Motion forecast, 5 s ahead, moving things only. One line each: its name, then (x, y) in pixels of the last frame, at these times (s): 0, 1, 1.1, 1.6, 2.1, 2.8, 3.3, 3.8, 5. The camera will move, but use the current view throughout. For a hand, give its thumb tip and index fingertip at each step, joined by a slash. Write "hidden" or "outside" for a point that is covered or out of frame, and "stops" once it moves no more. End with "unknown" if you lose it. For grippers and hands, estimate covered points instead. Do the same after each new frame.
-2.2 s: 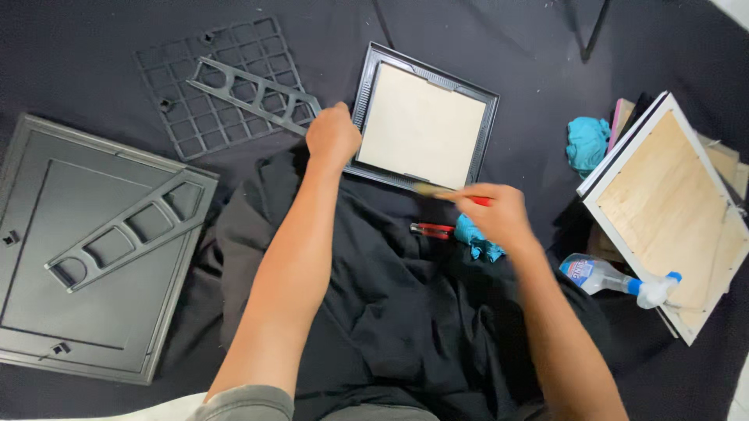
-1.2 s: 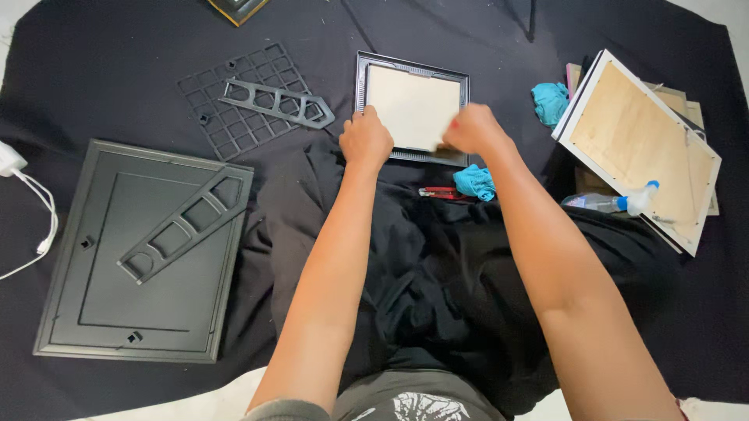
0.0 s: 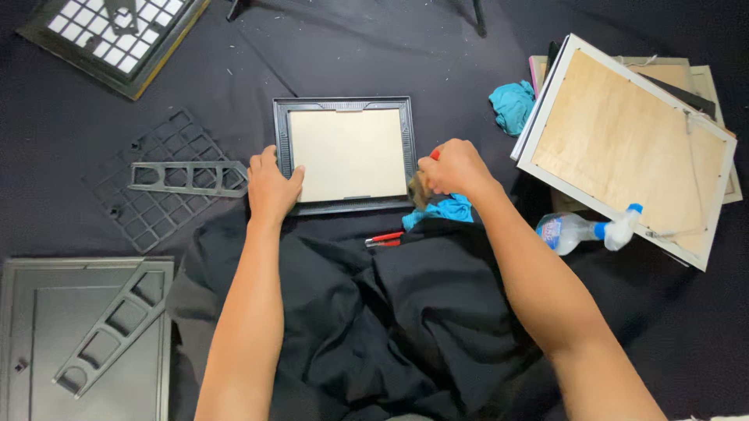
paintbrush with red-tipped handle: (424, 179) (427, 110) (420, 131) (420, 135) (424, 133) (396, 76) (352, 96) (415, 87) (308, 195)
left hand: (301, 170)/(271, 147) (290, 169)/(268, 147) (291, 169)/(268, 147) (292, 167)/(269, 147) (291, 165)/(269, 147) (302, 165)/(278, 146) (309, 165)/(284, 145) (311, 163)/(286, 144) (280, 115)/(274, 130)
right hand: (425, 160)/(434, 170) (426, 101)/(427, 115) (423, 110)/(427, 124) (422, 109)/(430, 121) (426, 114)/(429, 123) (399, 78)/(400, 76) (356, 88)/(356, 88) (419, 76)/(423, 74) (308, 184)/(319, 189)

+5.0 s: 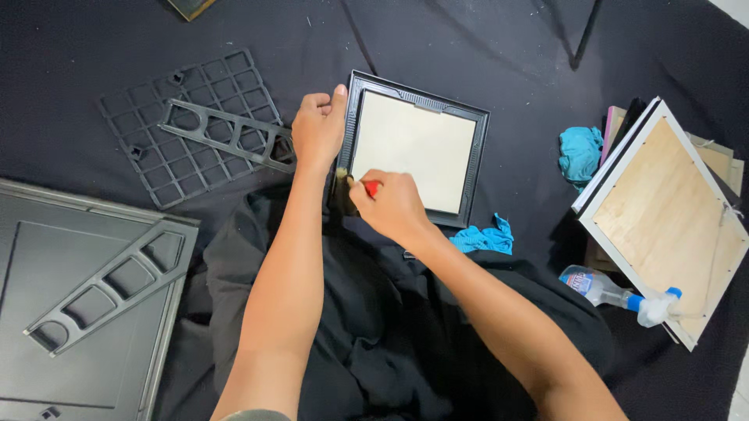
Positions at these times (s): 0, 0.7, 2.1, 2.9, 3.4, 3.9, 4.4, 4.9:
paintbrush with red-tipped handle: (355, 187) (424, 193) (429, 172) (424, 119) (482, 131) (415, 184) (488, 188) (446, 186)
left hand: (342, 88)/(325, 98) (355, 153)/(334, 109) (346, 158)/(329, 115) (353, 153)/(336, 122) (349, 150)/(332, 118) stops
right hand: (360, 177)/(366, 184) (431, 194)/(429, 188) (438, 168)/(433, 168) (434, 107)/(431, 118) (489, 124)/(485, 132) (427, 189)/(420, 181) (488, 192)/(485, 186) (464, 184)/(459, 183)

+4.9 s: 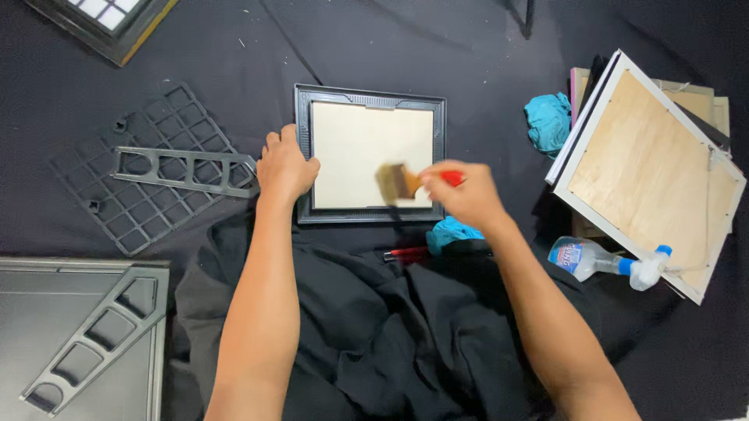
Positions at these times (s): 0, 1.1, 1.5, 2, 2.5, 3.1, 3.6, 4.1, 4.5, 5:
paintbrush with red-tipped handle: (417, 180) (423, 143) (492, 169) (489, 184) stops
small black picture frame: (371, 154) (373, 153) (368, 154) (351, 152) (350, 156) (357, 143) (353, 151) stops
left hand: (314, 163)/(291, 129) (316, 161)/(293, 131) (312, 160)/(288, 127) (299, 148)/(271, 119) (396, 210)/(384, 167) (403, 207)/(387, 158) (410, 213)/(392, 159) (417, 202)/(390, 152) (410, 195)/(400, 192) (411, 191)/(406, 188)
right hand: (435, 174)/(431, 173) (437, 133)/(432, 137) (489, 144)/(496, 146) (439, 178)/(454, 150) (420, 176)/(424, 176) (429, 154)/(420, 155) (424, 151)/(402, 159) (422, 152)/(404, 158) (421, 152)/(407, 162) (408, 153)/(414, 172)

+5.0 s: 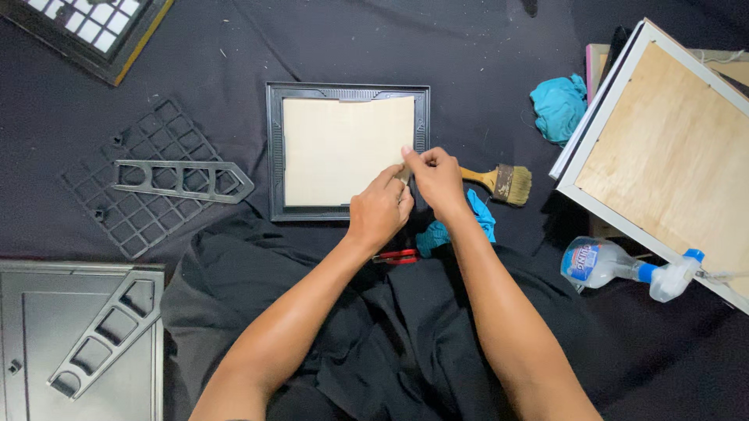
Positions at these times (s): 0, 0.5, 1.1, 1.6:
cream backing sheet: (348, 151) (375, 148) (464, 131) (371, 132)
left hand: (407, 190)/(402, 187) (346, 159)/(314, 123) (339, 146)/(329, 139) (319, 146)/(328, 134)
right hand: (405, 149)/(415, 168) (433, 157)/(437, 161) (541, 140)/(541, 136) (472, 141)/(469, 141)

